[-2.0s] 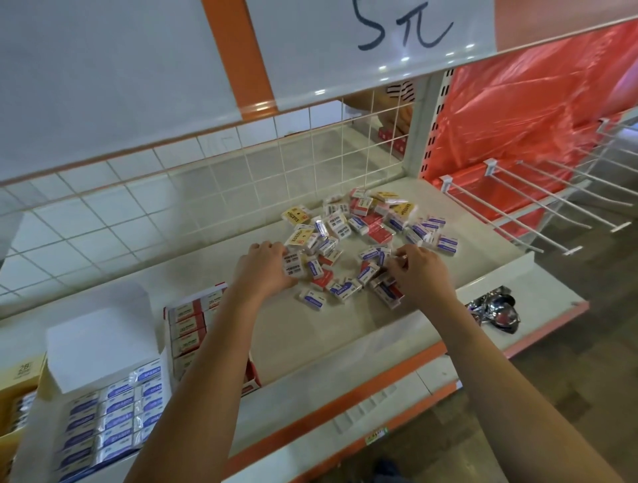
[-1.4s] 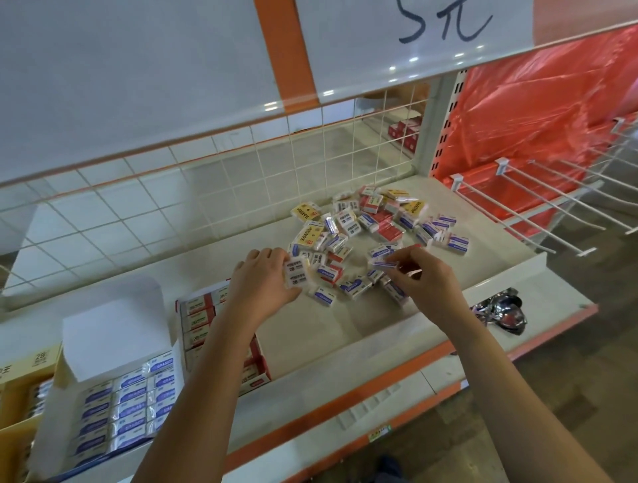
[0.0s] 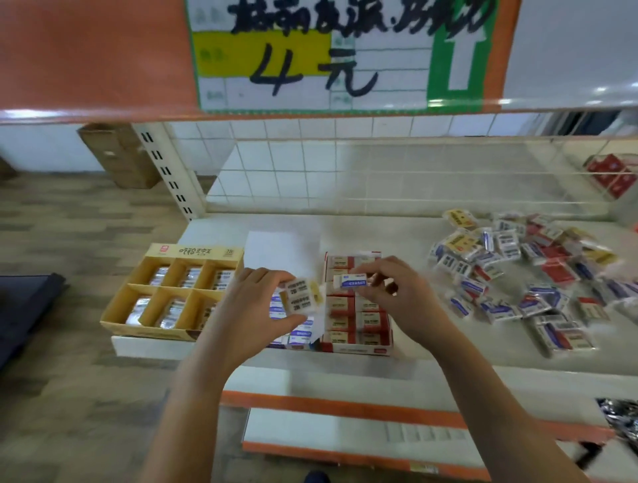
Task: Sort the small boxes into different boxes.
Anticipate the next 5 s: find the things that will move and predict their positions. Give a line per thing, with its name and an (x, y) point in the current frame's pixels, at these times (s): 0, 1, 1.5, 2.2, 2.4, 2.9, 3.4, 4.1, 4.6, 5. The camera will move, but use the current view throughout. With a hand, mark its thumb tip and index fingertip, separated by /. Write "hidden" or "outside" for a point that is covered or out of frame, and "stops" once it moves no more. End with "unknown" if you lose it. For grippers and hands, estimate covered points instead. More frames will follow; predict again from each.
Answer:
white and yellow 2B eraser pack: (300, 296) (207, 295) (198, 300) (181, 305) (162, 299) (159, 307) (160, 308) stops
small blue and white eraser: (352, 282) (273, 291) (277, 294) (279, 295) (271, 295) (277, 295) stops
left hand: (306, 310)/(296, 269) (217, 308)/(205, 260) (210, 310)/(198, 261) (189, 320)/(175, 272) (171, 314)/(158, 268) (165, 318)/(169, 277) (168, 313)/(178, 275) (165, 302)/(177, 281) (241, 243)/(243, 228) (388, 242)/(387, 221)
right hand: (355, 285)/(353, 272) (269, 286)/(265, 275) (274, 290)/(272, 279) (275, 289)/(275, 288) (257, 290)/(257, 279) (184, 347)/(188, 335) (196, 351)/(194, 339) (193, 349)/(196, 340) (281, 262)/(283, 243) (403, 250)/(407, 231)

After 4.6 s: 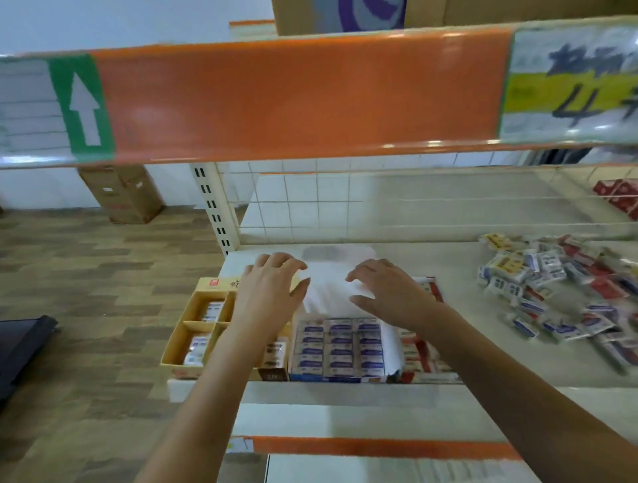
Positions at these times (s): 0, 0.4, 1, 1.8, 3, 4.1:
white and yellow 2B eraser pack: (509, 264) hidden hidden (506, 261) (623, 298) outside
left hand: (309, 273)/(306, 257) (457, 267)/(448, 246) (543, 272)/(521, 253) (530, 270)/(485, 268) outside outside
right hand: (347, 291)/(342, 272) (464, 274)/(461, 255) (627, 290)/(623, 276) (594, 285)/(616, 283) outside outside

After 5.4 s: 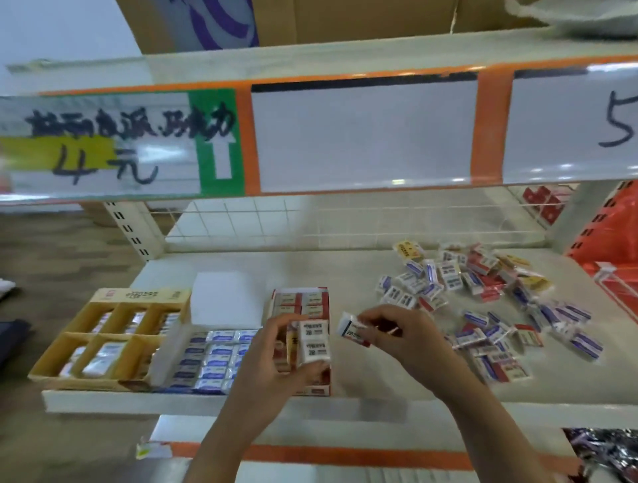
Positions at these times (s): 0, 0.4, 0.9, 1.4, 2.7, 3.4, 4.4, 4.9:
white and yellow 2B eraser pack: (313, 342) (254, 346) (230, 342) (216, 337) (124, 349) (141, 357) (143, 361) (144, 363)
small red and white eraser: (354, 330) (301, 341) (272, 354) (273, 357) (253, 343) (253, 343) hidden hidden
left hand: (328, 364)/(305, 319) (263, 367)/(246, 330) (240, 362)/(222, 328) (223, 359)/(211, 318) (136, 360)/(127, 318) (138, 342)/(139, 329) (196, 297)/(198, 288) (374, 279)/(366, 259)
right hand: (356, 328)/(353, 324) (306, 334)/(301, 327) (269, 347)/(275, 338) (272, 359)/(275, 337) (153, 367)/(156, 350) (145, 371)/(150, 359) (216, 327)/(220, 313) (397, 304)/(399, 274)

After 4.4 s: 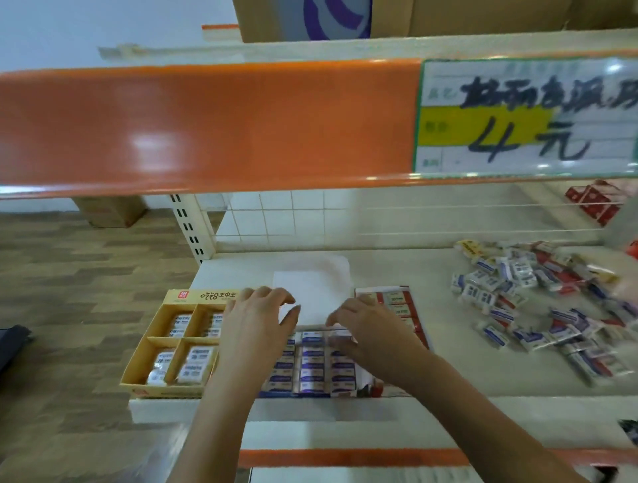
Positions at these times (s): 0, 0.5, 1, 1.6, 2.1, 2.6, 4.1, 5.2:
white and yellow 2B eraser pack: (522, 272) (522, 272) (522, 272) (522, 272) (528, 284) (544, 293) (489, 355) (242, 372)
small blue and white eraser: hidden hidden hidden outside (637, 312) outside (539, 350) (306, 336)
left hand: (300, 297)/(293, 288) (477, 277)/(459, 257) (559, 296)/(538, 277) (536, 287)/(516, 256) (543, 294)/(516, 262) (556, 306)/(535, 279) (478, 347)/(491, 353) (230, 365)/(240, 366)
right hand: (325, 328)/(319, 313) (494, 302)/(488, 272) (630, 327)/(625, 301) (631, 305)/(635, 302) (634, 309)/(637, 307) outside/(637, 295) (536, 360)/(521, 341) (295, 337)/(291, 319)

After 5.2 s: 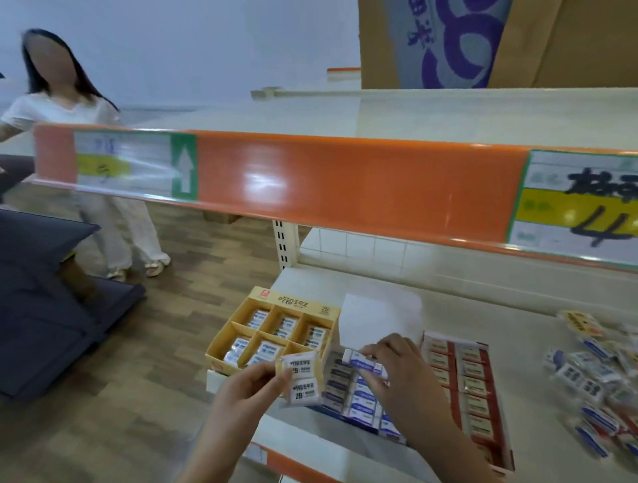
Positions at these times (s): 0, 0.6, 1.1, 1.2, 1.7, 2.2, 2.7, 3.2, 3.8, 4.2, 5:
white and yellow 2B eraser pack: (301, 377) (241, 375) (245, 373) (244, 373) (248, 378) (290, 358) (298, 369) stops
small blue and white eraser: (364, 364) (344, 358) (347, 357) (347, 359) (341, 357) (338, 359) (338, 359) (338, 359) hidden hidden hidden
left hand: (292, 367)/(300, 372) (232, 370)/(242, 370) (234, 371)/(243, 369) (234, 370)/(244, 367) (238, 376)/(246, 372) (288, 351)/(287, 342) (298, 354)/(304, 338) (301, 355)/(306, 337) (395, 313)/(397, 307) (517, 353)/(513, 341) (590, 381)/(565, 361)
right hand: (354, 361)/(353, 342) (337, 351)/(331, 333) (336, 351)/(335, 338) (337, 353)/(334, 339) (342, 388)/(338, 370) (339, 385)/(334, 375) (336, 396)/(331, 384) (337, 379)/(330, 369) (423, 350)/(419, 335) (555, 399)/(548, 385) outside

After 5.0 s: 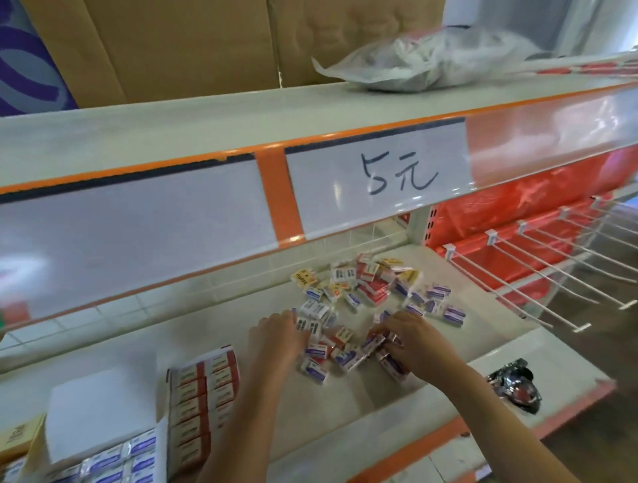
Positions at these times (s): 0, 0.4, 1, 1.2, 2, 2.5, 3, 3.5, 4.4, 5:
white and yellow 2B eraser pack: (308, 326) (307, 328) (304, 336) (300, 339) (326, 345) (337, 360) (270, 408) outside outside outside
small blue and white eraser: (373, 344) (371, 341) (369, 341) (366, 338) (359, 346) (355, 356) (305, 373) (166, 450) outside outside
left hand: (308, 325)/(295, 317) (317, 329)/(302, 311) (311, 335)/(299, 317) (311, 344)/(296, 325) (323, 339)/(319, 339) (337, 356)/(333, 355) (268, 402)/(258, 398) outside outside outside
right hand: (383, 340)/(371, 324) (373, 333)/(361, 324) (374, 331)/(363, 325) (374, 335)/(366, 327) (371, 346)/(361, 337) (363, 353)/(352, 333) (304, 366)/(287, 360) (155, 437)/(140, 433) outside outside/(44, 479)

